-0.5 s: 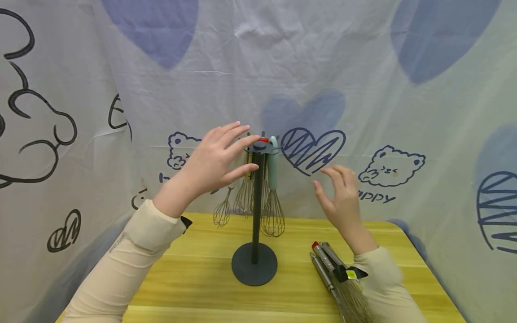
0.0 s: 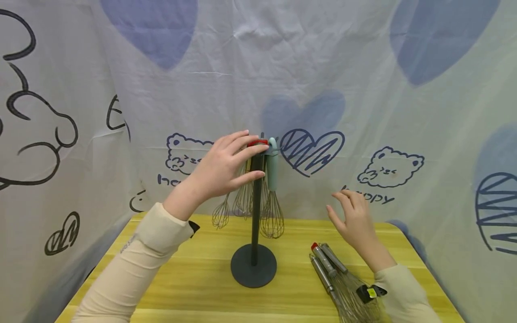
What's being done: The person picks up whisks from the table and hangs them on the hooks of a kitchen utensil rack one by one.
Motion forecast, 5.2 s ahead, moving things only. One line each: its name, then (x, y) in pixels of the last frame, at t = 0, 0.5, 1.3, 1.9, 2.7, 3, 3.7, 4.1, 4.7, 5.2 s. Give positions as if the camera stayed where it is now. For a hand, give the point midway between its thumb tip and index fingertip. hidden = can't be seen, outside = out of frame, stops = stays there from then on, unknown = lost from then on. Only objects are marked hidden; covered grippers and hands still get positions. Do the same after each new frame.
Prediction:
small steel-handled whisk: (345, 272) (345, 272) (345, 272) (338, 265) (339, 259) (339, 257) (338, 248) (334, 241) (332, 237) (331, 230)
right hand: (324, 198) (331, 214) (328, 249) (331, 257) (333, 254) (332, 251) (327, 244) (328, 236) (324, 227) (322, 220)

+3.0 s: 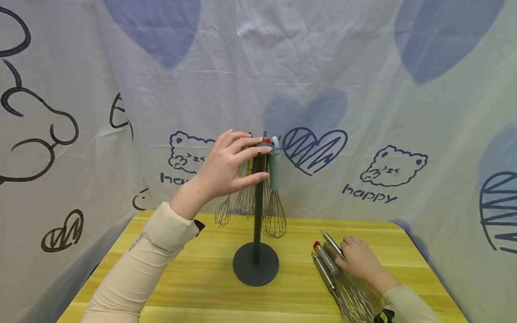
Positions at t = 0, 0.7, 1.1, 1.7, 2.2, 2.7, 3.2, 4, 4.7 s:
small steel-handled whisk: (343, 256) (341, 247) (337, 240) (335, 236) (335, 229) (332, 226) (329, 218) (322, 205) (310, 193)
right hand: (335, 249) (329, 242) (330, 235) (326, 226) (324, 219) (322, 213) (320, 205) (313, 191) (305, 180)

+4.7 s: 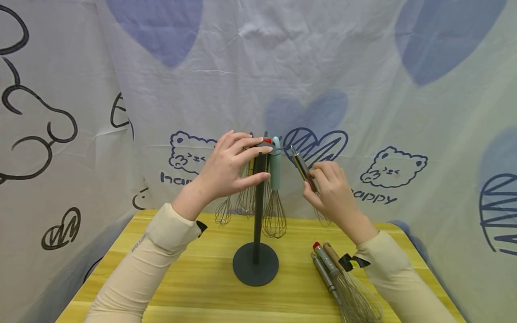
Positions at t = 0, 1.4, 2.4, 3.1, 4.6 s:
small steel-handled whisk: (313, 188) (300, 190) (284, 190) (279, 190) (281, 184)
right hand: (306, 179) (292, 182) (280, 185) (277, 183) (310, 199)

